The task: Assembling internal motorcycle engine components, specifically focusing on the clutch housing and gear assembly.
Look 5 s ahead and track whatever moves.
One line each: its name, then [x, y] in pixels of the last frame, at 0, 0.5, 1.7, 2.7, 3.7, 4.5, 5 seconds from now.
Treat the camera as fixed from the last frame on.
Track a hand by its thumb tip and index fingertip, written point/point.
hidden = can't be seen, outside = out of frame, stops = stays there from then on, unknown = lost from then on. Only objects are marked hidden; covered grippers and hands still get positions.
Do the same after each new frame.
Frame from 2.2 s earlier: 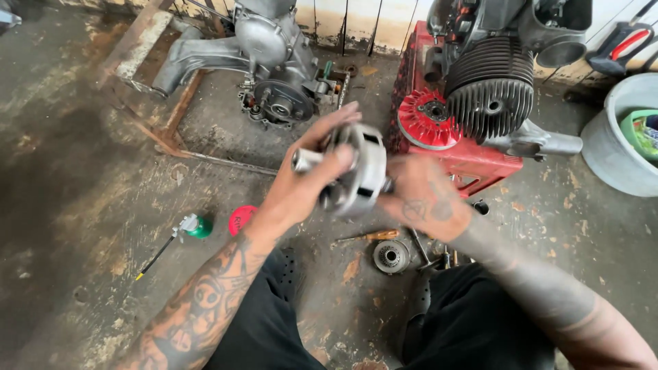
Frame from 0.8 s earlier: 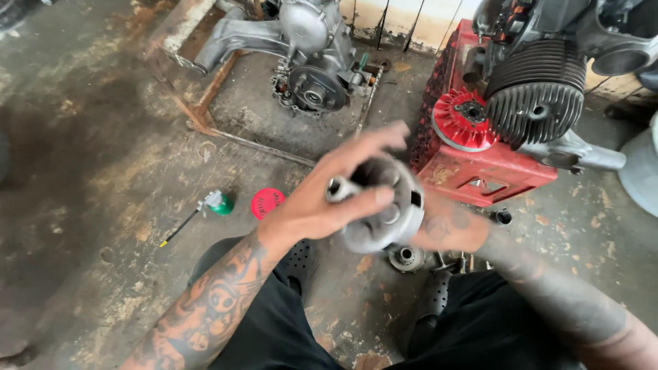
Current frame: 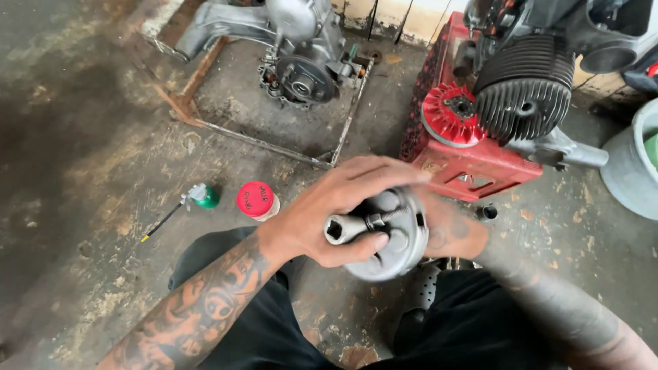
round metal clutch housing with shaft: [389, 234] [403, 217] [418, 195] [424, 194] [369, 162] [367, 165] [379, 201]
chrome socket: [344, 228] [354, 233] [374, 208] [381, 202] [313, 149] [317, 149] [333, 169]
left hand: [379, 245]/[421, 176] [395, 249]/[417, 164] [420, 251]/[389, 134] [421, 239]/[396, 146] [336, 136]/[377, 116] [344, 134]/[361, 125] [378, 179]/[414, 158]
right hand: [395, 247]/[369, 199] [418, 203]/[414, 186] [436, 186]/[430, 150] [404, 240]/[438, 153] [404, 192]/[418, 131] [394, 182]/[409, 164] [384, 239]/[386, 237]

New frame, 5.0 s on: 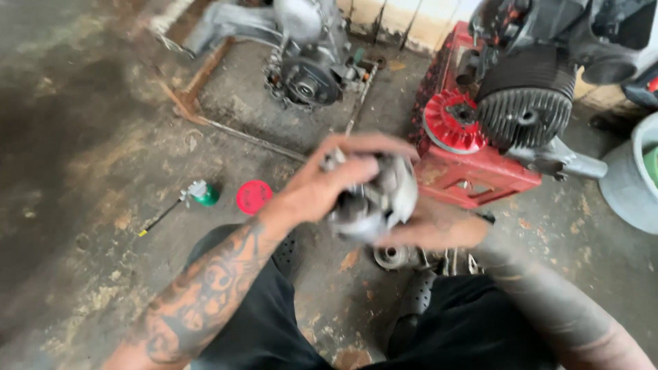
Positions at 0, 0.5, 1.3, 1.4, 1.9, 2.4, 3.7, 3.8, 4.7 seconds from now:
round metal clutch housing with shaft: [377, 195] [374, 183] [376, 183] [382, 151] [378, 186] [377, 129] [392, 183] [385, 154] [369, 143]
chrome socket: [333, 159] [351, 136] [363, 135] [350, 119] [364, 133] hidden [362, 145] hidden hidden
left hand: [377, 170]/[413, 152] [386, 151]/[420, 152] [399, 155]/[422, 162] [393, 124]/[402, 131] [395, 152]/[421, 157] [365, 98]/[377, 95] [406, 153]/[420, 153] [380, 125]/[389, 128] [352, 108]/[358, 118]
right hand: [380, 233]/[382, 233] [367, 228]/[375, 230] [354, 224]/[367, 219] [365, 188]/[369, 165] [366, 237]/[375, 234] [390, 155]/[405, 143] [379, 221]/[376, 194] [405, 180]/[420, 171] [393, 161]/[406, 138]

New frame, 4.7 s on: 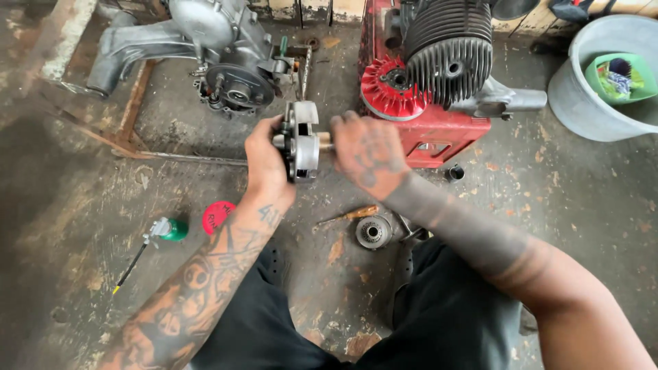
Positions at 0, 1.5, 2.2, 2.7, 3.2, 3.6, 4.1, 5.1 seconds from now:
round metal clutch housing with shaft: [302, 142] [297, 153] [318, 179] [336, 190] [320, 134] [313, 221] [304, 134] [301, 171]
chrome socket: hidden [243, 145] [267, 160] [279, 155] [287, 168] [292, 179] hidden hidden
left hand: [274, 111]/[285, 119] [270, 122]/[284, 109] [310, 155]/[329, 141] [321, 172]/[347, 156] [287, 102]/[302, 110] [306, 184]/[348, 192] [265, 112]/[282, 113] [292, 130]/[311, 131]
right hand: [332, 154]/[338, 128] [316, 171]/[333, 155] [336, 220]/[321, 184] [360, 224]/[346, 216] [342, 166]/[357, 130] [314, 281]/[331, 275] [328, 149]/[340, 129] [314, 212]/[307, 193]

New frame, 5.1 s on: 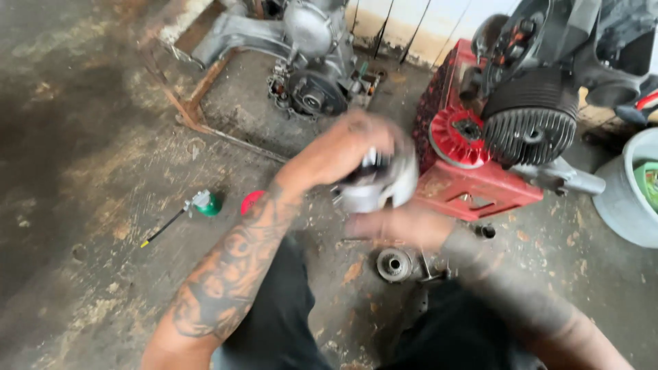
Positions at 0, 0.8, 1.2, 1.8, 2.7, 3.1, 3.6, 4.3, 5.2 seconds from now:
round metal clutch housing with shaft: [380, 177] [386, 178] [402, 160] [385, 226] [396, 203] [405, 155] [400, 180] [381, 216] [396, 210]
chrome socket: hidden hidden [360, 131] [385, 198] [384, 175] [368, 141] [370, 145] [374, 192] hidden
left hand: [391, 138]/[405, 144] [403, 150]/[414, 158] [400, 127]/[410, 123] [425, 198]/[423, 199] [415, 173]/[437, 169] [387, 138]/[415, 120] [401, 153]/[420, 157] [400, 181]/[423, 186] [364, 149]/[408, 185]
right hand: [377, 218]/[374, 199] [377, 214]/[376, 196] [400, 191]/[402, 160] [355, 264]/[377, 268] [386, 245]/[392, 229] [394, 212]/[398, 190] [388, 224]/[382, 184] [367, 263]/[391, 277] [401, 194]/[401, 185]

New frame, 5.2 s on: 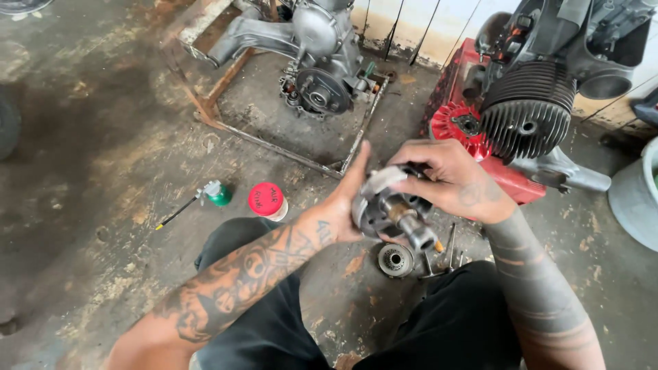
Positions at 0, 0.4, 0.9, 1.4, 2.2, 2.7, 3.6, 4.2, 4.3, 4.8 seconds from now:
round metal clutch housing with shaft: [391, 203] [399, 166] [388, 165] [394, 176] [409, 169] [417, 186] [398, 232] [371, 216] [368, 219] [359, 226]
chrome socket: hidden hidden hidden [394, 130] [414, 133] [416, 133] hidden hidden hidden hidden
left hand: [362, 144]/[407, 182] [389, 153]/[383, 143] [373, 158]/[371, 144] [368, 161]/[390, 148] [372, 173]/[374, 136] [383, 168]/[400, 158] [372, 187]/[372, 181] [337, 217]/[339, 218] [341, 219]/[339, 218] [342, 229]/[339, 223]
right hand: [392, 186]/[393, 178] [413, 146]/[415, 139] [398, 152]/[404, 142] [395, 179]/[398, 154] [417, 173]/[430, 152] [424, 171]/[447, 156] [418, 237]/[416, 231] [377, 227]/[381, 224] [374, 228]/[380, 223] [367, 235]/[374, 222]

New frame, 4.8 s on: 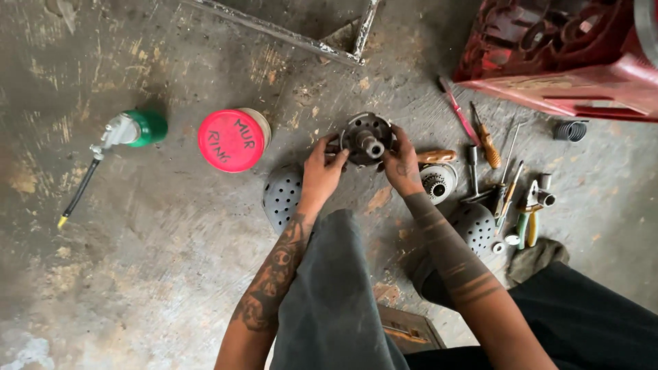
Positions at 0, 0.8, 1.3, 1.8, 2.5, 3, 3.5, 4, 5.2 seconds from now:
silver clutch gear disc: [437, 183] [437, 183] [438, 187] [467, 169] [441, 137] [442, 138] [393, 195] [391, 191] hidden
chrome socket: hidden [326, 159] [372, 198] [368, 207] [371, 205] [371, 204] hidden hidden hidden
left hand: [344, 151]/[336, 137] [349, 161]/[319, 138] [384, 202]/[379, 196] [378, 211]/[374, 209] [381, 210]/[377, 207] [381, 209]/[377, 207] [394, 214]/[390, 176] [383, 213]/[382, 176] [270, 79]/[275, 66]
right hand: [378, 148]/[387, 125] [440, 171]/[459, 161] [425, 201]/[444, 185] [484, 160]/[476, 151] [432, 141]/[450, 125] [436, 143]/[450, 128] [409, 194]/[391, 194] [410, 194]/[396, 185] [589, 202]/[587, 190]

